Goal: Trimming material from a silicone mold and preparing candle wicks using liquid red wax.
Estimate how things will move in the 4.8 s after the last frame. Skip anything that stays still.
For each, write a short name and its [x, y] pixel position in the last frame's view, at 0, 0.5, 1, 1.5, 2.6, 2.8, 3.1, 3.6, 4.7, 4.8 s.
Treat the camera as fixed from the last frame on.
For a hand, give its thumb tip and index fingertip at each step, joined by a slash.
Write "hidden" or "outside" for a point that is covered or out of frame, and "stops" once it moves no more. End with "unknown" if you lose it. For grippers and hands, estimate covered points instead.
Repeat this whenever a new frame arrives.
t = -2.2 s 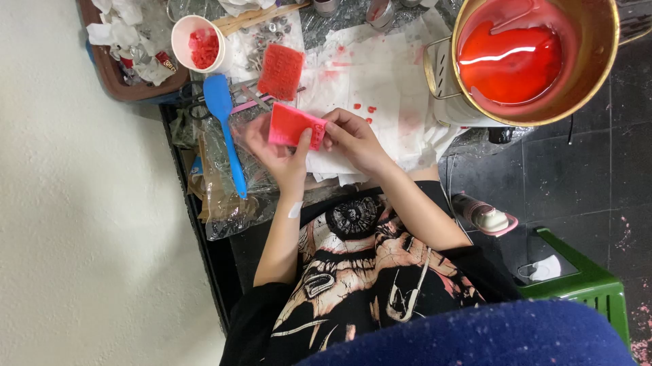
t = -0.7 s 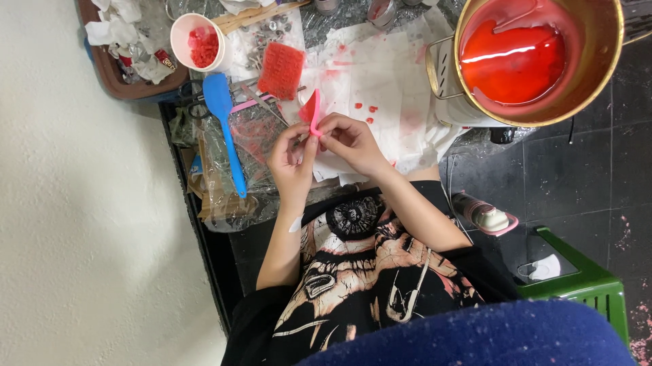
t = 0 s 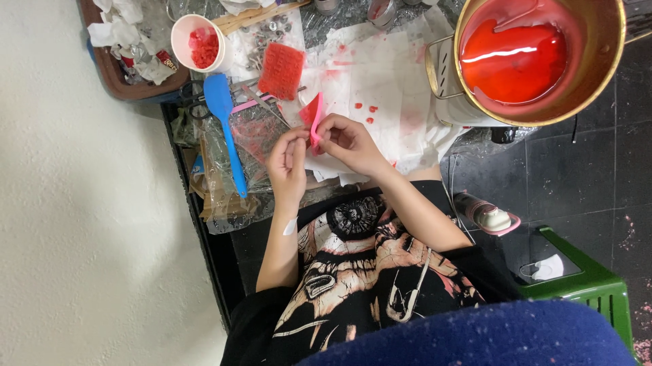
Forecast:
pink silicone mold with red wax: [314, 120] [311, 121] [310, 121] [309, 122] [306, 127] [309, 124] [308, 124] [305, 126] stops
left hand: [302, 141]/[305, 135] [305, 146]/[302, 137] [306, 148]/[300, 136] [301, 148]/[298, 138] [292, 147]/[282, 134] [291, 144]/[287, 132] [302, 144]/[300, 132] [302, 146]/[302, 142] [304, 148]/[304, 145] [304, 149]/[304, 147]

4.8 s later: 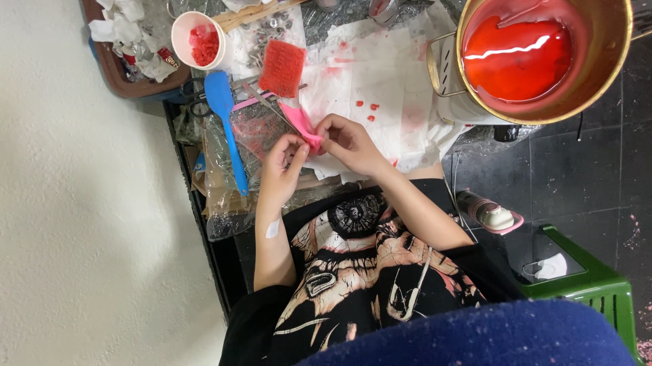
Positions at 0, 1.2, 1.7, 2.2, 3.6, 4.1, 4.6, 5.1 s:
pink silicone mold with red wax: [303, 126] [329, 144] [326, 140] [326, 121] [317, 133] [314, 129] [309, 125] [320, 134]
left hand: [306, 148]/[307, 146] [371, 95]/[372, 87] [365, 91]/[369, 79] [334, 87]/[333, 75] [321, 129]/[303, 125] [317, 125]/[299, 124] [308, 123]/[290, 120] [323, 135]/[309, 119]
right hand: [321, 144]/[319, 138] [332, 149]/[334, 135] [333, 147]/[335, 134] [340, 138]/[343, 115] [342, 122]/[344, 103] [343, 120]/[344, 103] [340, 124]/[338, 110] [346, 118]/[348, 105]

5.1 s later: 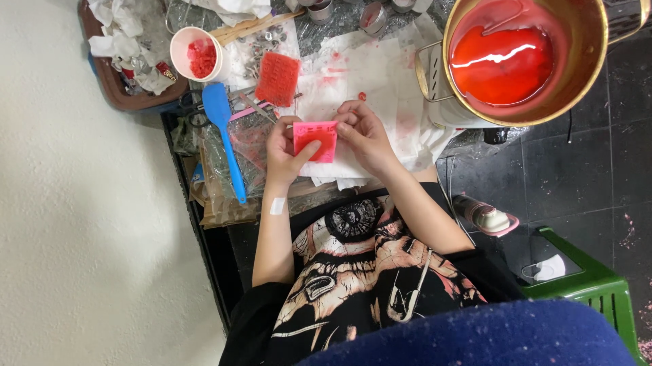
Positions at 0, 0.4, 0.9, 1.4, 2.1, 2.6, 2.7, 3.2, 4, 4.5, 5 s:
left hand: [317, 142]/[304, 127] [318, 140]/[315, 132] [314, 137]/[309, 130] [313, 136]/[313, 132] [315, 138]/[315, 134] [315, 138]/[316, 136] [314, 137]/[316, 136] [316, 140]/[318, 135] [316, 138]/[318, 137] [316, 137]/[318, 133] [302, 131]/[303, 129]
right hand: [340, 126]/[341, 113] [335, 129]/[334, 120] [333, 134]/[335, 112] [332, 137]/[334, 114] [334, 137]/[340, 121] [333, 138]/[337, 124] [333, 139]/[335, 123] [335, 133]/[335, 119] [333, 135]/[332, 121] [335, 135]/[337, 110] [328, 141]/[326, 122]

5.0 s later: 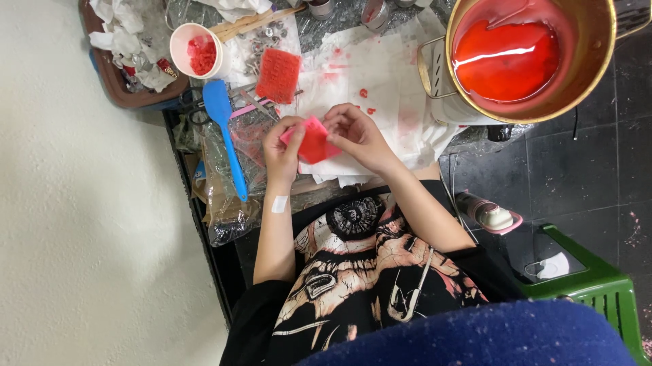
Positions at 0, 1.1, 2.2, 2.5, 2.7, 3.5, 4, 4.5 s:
pink silicone mold with red wax: [312, 141] [329, 149] [326, 148] stops
left hand: [302, 127]/[303, 125] [310, 137]/[314, 135] [308, 134]/[315, 134] [308, 134]/[315, 135] [308, 134]/[314, 134] [309, 137]/[309, 134] [309, 136]/[304, 139] [313, 139]/[310, 142]
right hand: [329, 138]/[327, 118] [328, 140]/[324, 124] [326, 139]/[326, 132] [326, 139]/[326, 132] [325, 139]/[325, 133] [325, 139]/[325, 133] [324, 142]/[321, 132] [318, 145]/[324, 136]

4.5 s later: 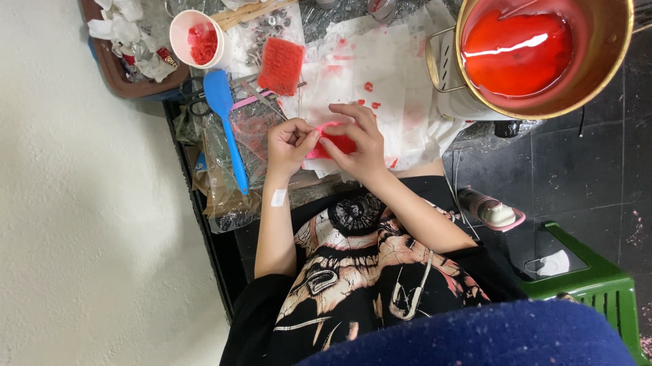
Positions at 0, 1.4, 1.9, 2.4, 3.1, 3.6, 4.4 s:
pink silicone mold with red wax: [329, 141] [332, 124] [331, 124] [329, 125] [327, 127] [326, 126] [320, 129]
left hand: [317, 133]/[314, 136] [313, 121]/[308, 117] [304, 117]/[310, 113] [305, 120]/[310, 114] [310, 122]/[309, 116] [314, 126]/[308, 115] [313, 128]/[296, 100]
right hand: [323, 140]/[330, 131] [345, 120]/[351, 106] [347, 119]/[351, 105] [346, 119]/[351, 107] [343, 120]/[352, 102] [341, 120]/[348, 104] [326, 131]/[331, 117]

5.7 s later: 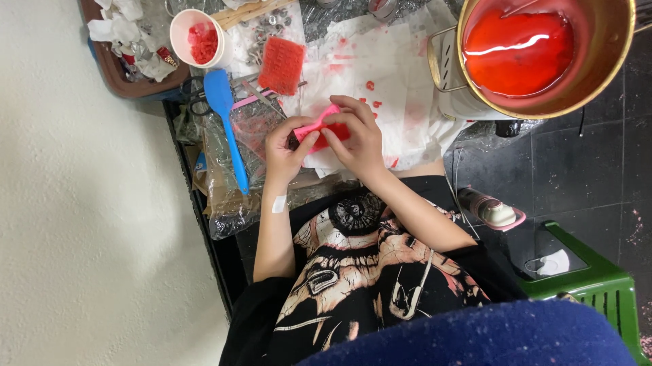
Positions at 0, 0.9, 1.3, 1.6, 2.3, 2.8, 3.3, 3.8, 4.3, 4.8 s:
left hand: [316, 133]/[313, 122] [304, 126]/[313, 120] [305, 127]/[314, 120] [308, 132]/[316, 123] [306, 129]/[316, 121] [307, 129]/[317, 122] [306, 129]/[317, 122] [306, 129]/[317, 123] [313, 135]/[313, 131] [312, 134]/[313, 130]
right hand: [325, 130]/[329, 120] [328, 132]/[331, 126] [326, 133]/[332, 124] [322, 134]/[327, 127] [323, 138]/[327, 133] [320, 138]/[325, 131] [320, 140]/[326, 132] [321, 139]/[326, 132] [323, 138]/[326, 132] [322, 136]/[329, 123]

